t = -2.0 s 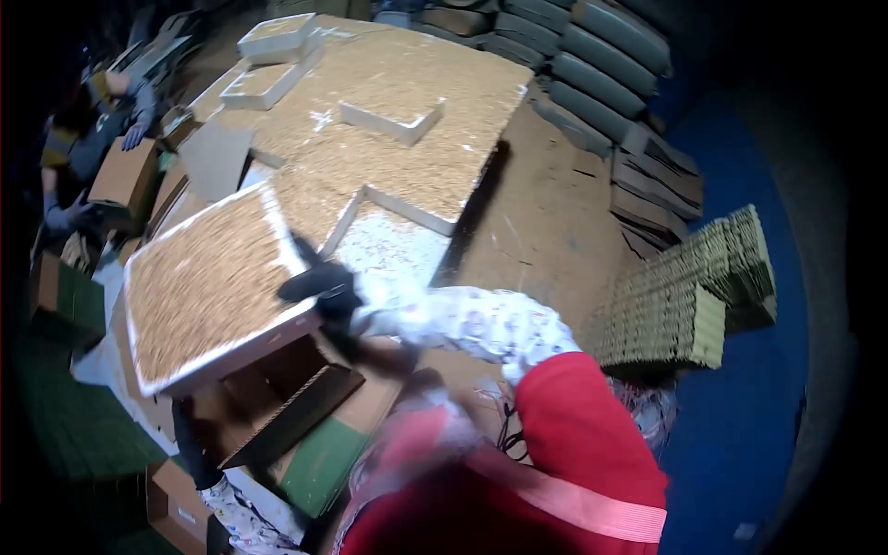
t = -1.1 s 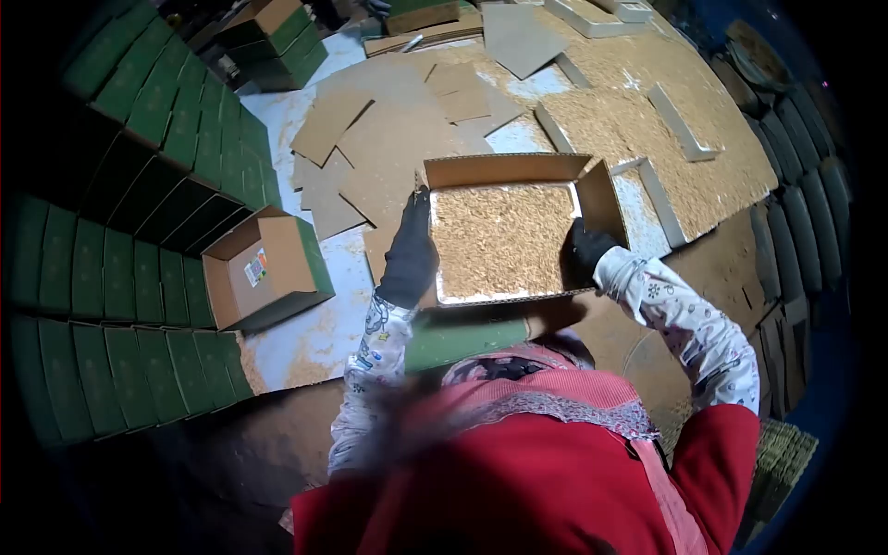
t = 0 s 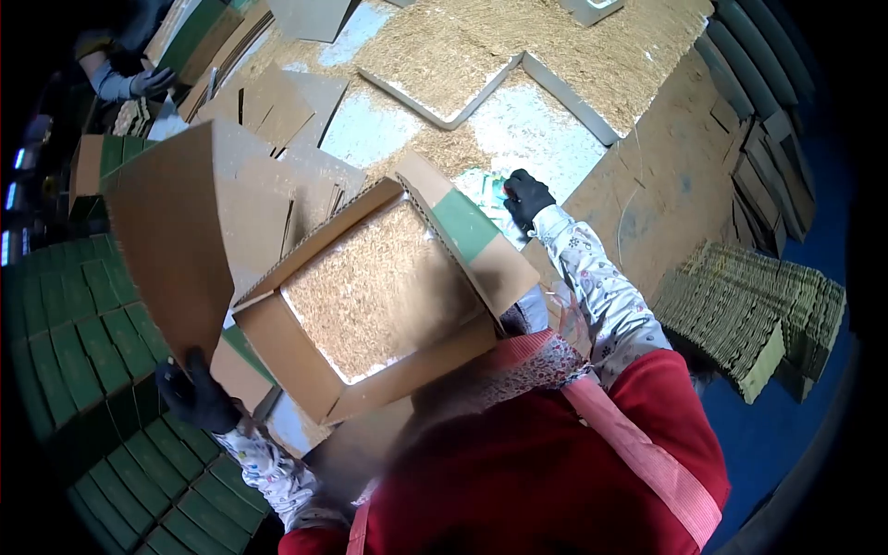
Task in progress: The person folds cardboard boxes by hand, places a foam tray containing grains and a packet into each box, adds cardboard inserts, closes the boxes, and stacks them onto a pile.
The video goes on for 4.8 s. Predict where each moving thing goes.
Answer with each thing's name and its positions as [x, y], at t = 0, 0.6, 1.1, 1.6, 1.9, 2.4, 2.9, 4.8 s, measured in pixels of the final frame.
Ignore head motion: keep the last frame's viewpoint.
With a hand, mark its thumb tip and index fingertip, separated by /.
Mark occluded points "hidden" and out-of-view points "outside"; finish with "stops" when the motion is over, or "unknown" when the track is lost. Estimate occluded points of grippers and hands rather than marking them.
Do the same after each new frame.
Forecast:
green and brown cardboard box: [372, 298] [355, 308] [364, 310] [269, 320] [223, 383] [208, 398] stops
brown cardboard insert sheet: [169, 243] [349, 317] [361, 320] [257, 349] [219, 403] [205, 410] stops
small colorful packet: [493, 191] [368, 277] [346, 291] [256, 343] [229, 359] [203, 376] [203, 376] hidden
green and brown cardboard box: [469, 230] [469, 230] [469, 230] [469, 230] [469, 230] [469, 230] [356, 298] [325, 328]
left hand: [190, 351]/[175, 354] [360, 393]/[365, 368] [370, 359]/[326, 311] [251, 432]/[235, 429] [247, 423]/[244, 416] [267, 432]/[265, 427] [286, 404]/[265, 407] [364, 424]/[359, 403]
right hand: [508, 203]/[511, 193] [427, 291]/[427, 282] [415, 309]/[374, 259] [297, 295]/[299, 294] [225, 346]/[231, 341] [265, 317]/[252, 298] [480, 182]/[454, 179] [381, 399]/[369, 388]

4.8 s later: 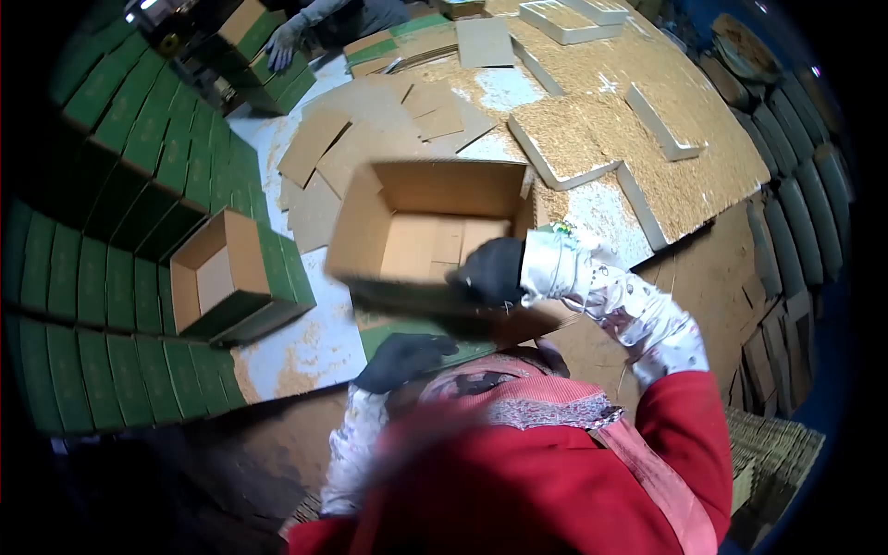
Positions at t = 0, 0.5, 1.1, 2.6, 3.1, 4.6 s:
green and brown cardboard box: [437, 239] [441, 232] [438, 238] [460, 232] stops
white foam tray of grains: [562, 139] [563, 142] [553, 117] [463, 239] stops
small colorful packet: hidden hidden hidden hidden [565, 231] [577, 192]
left hand: [409, 342]/[414, 322] [354, 237]/[365, 214] [353, 235]/[363, 211] [364, 201]/[360, 211] [347, 208]/[336, 204] [353, 189]/[340, 178]
right hand: [473, 293]/[461, 285] [556, 181]/[577, 175] [548, 154]/[562, 149] [508, 230]/[506, 214] [576, 246]/[581, 230] [584, 196]/[584, 197]

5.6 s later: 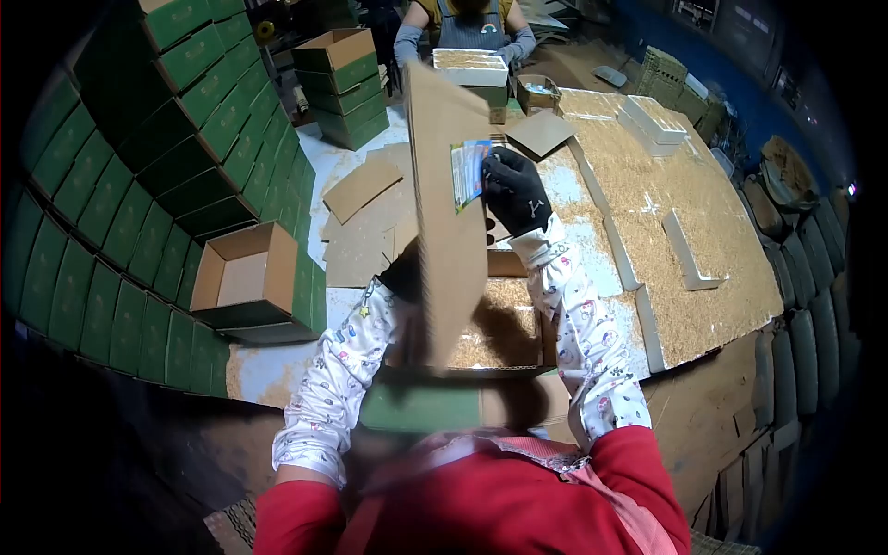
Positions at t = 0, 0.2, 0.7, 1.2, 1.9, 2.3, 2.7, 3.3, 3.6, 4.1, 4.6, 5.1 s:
green and brown cardboard box: [493, 319] [493, 319] [493, 319] [493, 319] [472, 319] [411, 297] [307, 246] [228, 264] stops
creased brown cardboard insert sheet: [433, 222] [389, 210] [323, 194] [478, 304] [467, 334] [362, 293] [264, 255] [213, 268] stops
brown cardboard insert sheet: [455, 208] [440, 201] [490, 172] [499, 243] stops
small colorful packet: [472, 171] [459, 175] [508, 144] [535, 187] [468, 303] [387, 294] [287, 242] [224, 261] stops
green and brown cardboard box: [451, 398] [451, 398] [451, 398] [451, 398] [451, 398] [451, 398] [451, 398] [451, 398] [451, 398] [508, 351] [550, 332] [486, 302]
pile of cardboard sheets: [375, 229] [375, 229] [375, 229] [375, 229] [375, 229] [375, 229] [340, 222] [322, 218] [370, 209] [433, 211] stops
left hand: [425, 224]/[441, 209] [412, 233]/[425, 215] [283, 225]/[285, 214] [453, 351]/[464, 341] [445, 352]/[455, 308] [334, 339]/[333, 313] [217, 324]/[210, 308] [260, 350]/[250, 346] [358, 373]/[352, 358] [432, 361]/[414, 345] [522, 318]/[493, 290] [562, 359]/[561, 310]
right hand: [490, 159]/[483, 158] [490, 162]/[489, 164] [536, 145]/[536, 148] [550, 191]/[553, 186] [511, 345]/[505, 295] [472, 297]/[460, 297] [364, 251]/[359, 251] [334, 277]/[331, 256] [386, 272]/[378, 251] [582, 290]/[596, 275] [645, 303]/[603, 311] [576, 361]/[524, 303]

